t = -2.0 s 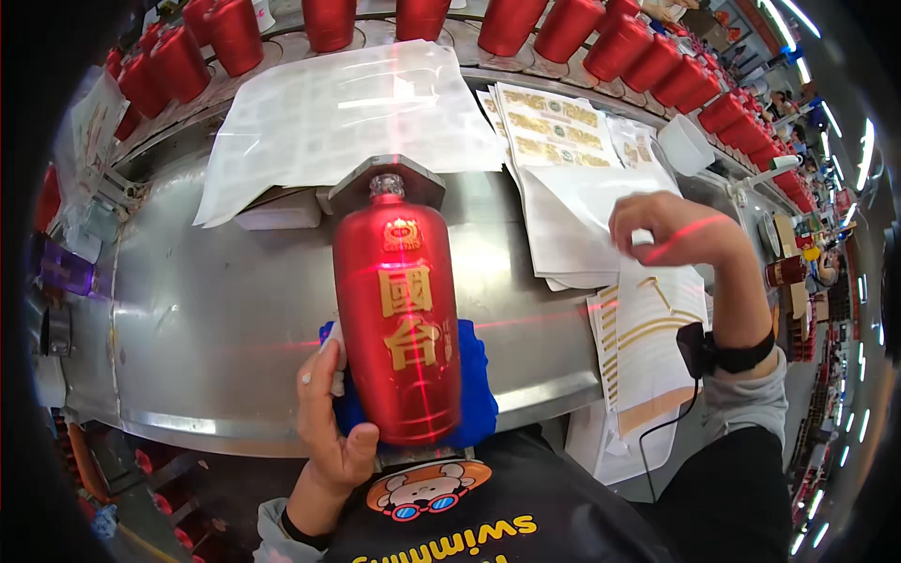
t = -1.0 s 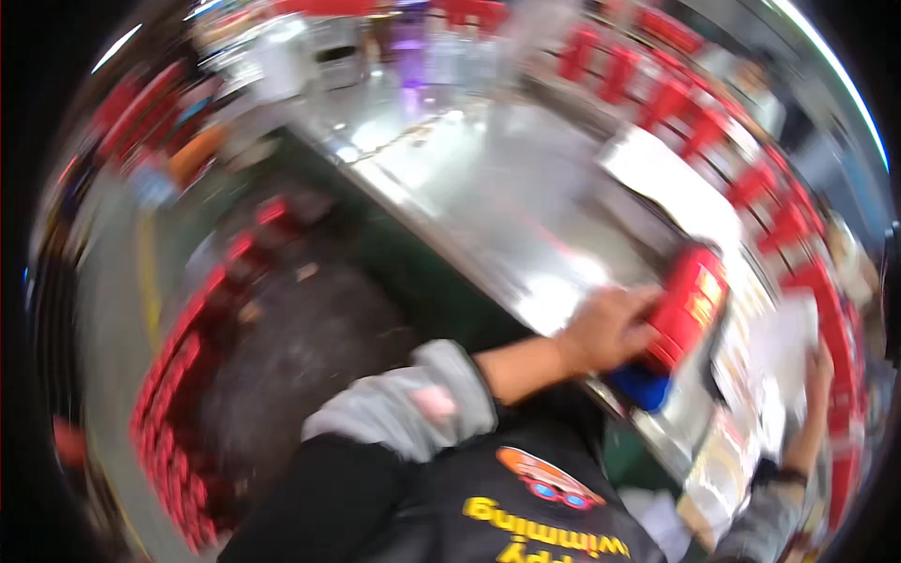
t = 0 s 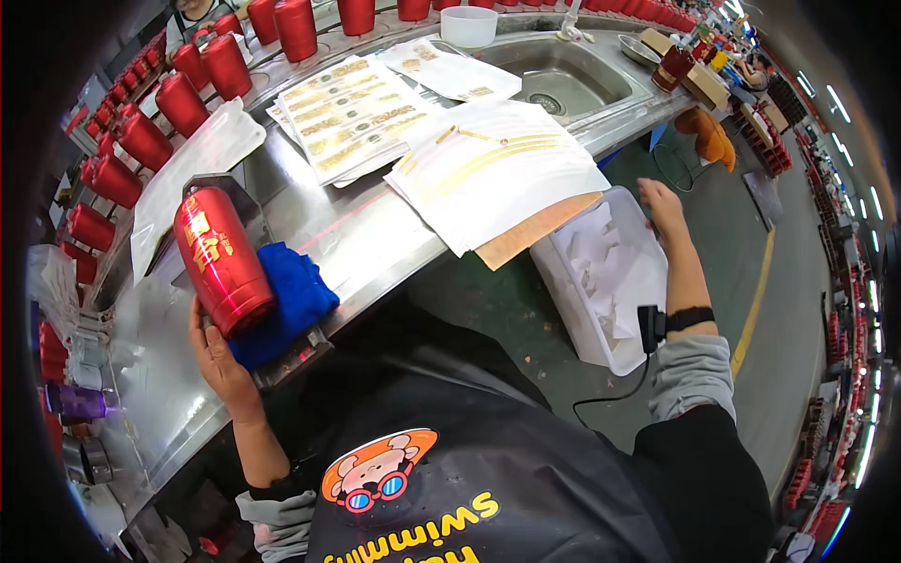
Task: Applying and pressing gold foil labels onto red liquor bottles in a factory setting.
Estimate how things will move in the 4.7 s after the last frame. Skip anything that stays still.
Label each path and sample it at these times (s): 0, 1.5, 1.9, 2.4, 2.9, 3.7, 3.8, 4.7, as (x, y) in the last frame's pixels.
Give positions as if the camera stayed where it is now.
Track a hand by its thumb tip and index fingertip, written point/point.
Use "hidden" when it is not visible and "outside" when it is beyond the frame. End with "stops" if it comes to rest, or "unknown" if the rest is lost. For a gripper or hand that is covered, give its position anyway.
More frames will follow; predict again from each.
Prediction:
stack of gold stripe decal sheets: (500, 172) (500, 172) (498, 166) (510, 164) (541, 168) (508, 175) (510, 176) (519, 185)
folded white paper: hidden hidden hidden hidden (471, 121) (449, 128) (456, 132) hidden
left hand: (206, 327)/(199, 295) (364, 239)/(367, 216) (419, 189)/(388, 179) (442, 176)/(443, 155) (476, 204)/(497, 178) (468, 233)/(471, 196) (467, 232)/(472, 195) (448, 177)/(443, 151)
right hand: (644, 181)/(638, 186) (592, 132)/(594, 125) (576, 142)/(582, 147) (589, 147)/(591, 149) (606, 130)/(597, 122) (498, 126)/(474, 122) (499, 128)/(478, 126) (562, 127)/(556, 129)

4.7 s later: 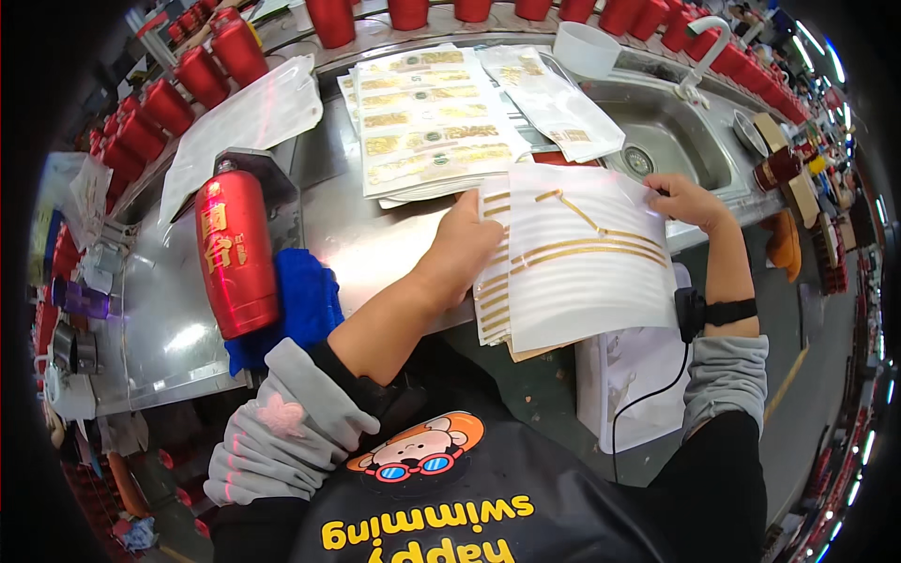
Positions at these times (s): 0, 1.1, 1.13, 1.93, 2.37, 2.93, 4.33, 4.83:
stack of gold stripe decal sheets: (580, 256) (536, 260) stops
dark green squeegee: hidden hidden hidden hidden hidden (504, 127) (452, 69) (382, 125)
red bottle with square gold label: hidden hidden hidden hidden (859, 253) (859, 253) outside outside
left hand: (505, 233)/(512, 195) (223, 326)/(229, 306) (223, 327)/(229, 306) (221, 314)/(226, 291) (212, 310)/(219, 280) (206, 326)/(207, 289) outside outside
right hand: (648, 204)/(641, 201) (472, 62)/(486, 57) (471, 62)/(485, 58) (544, 102)/(556, 97) (520, 108)/(528, 110) (503, 196)/(500, 168) (517, 1)/outside (433, 27)/(387, 26)

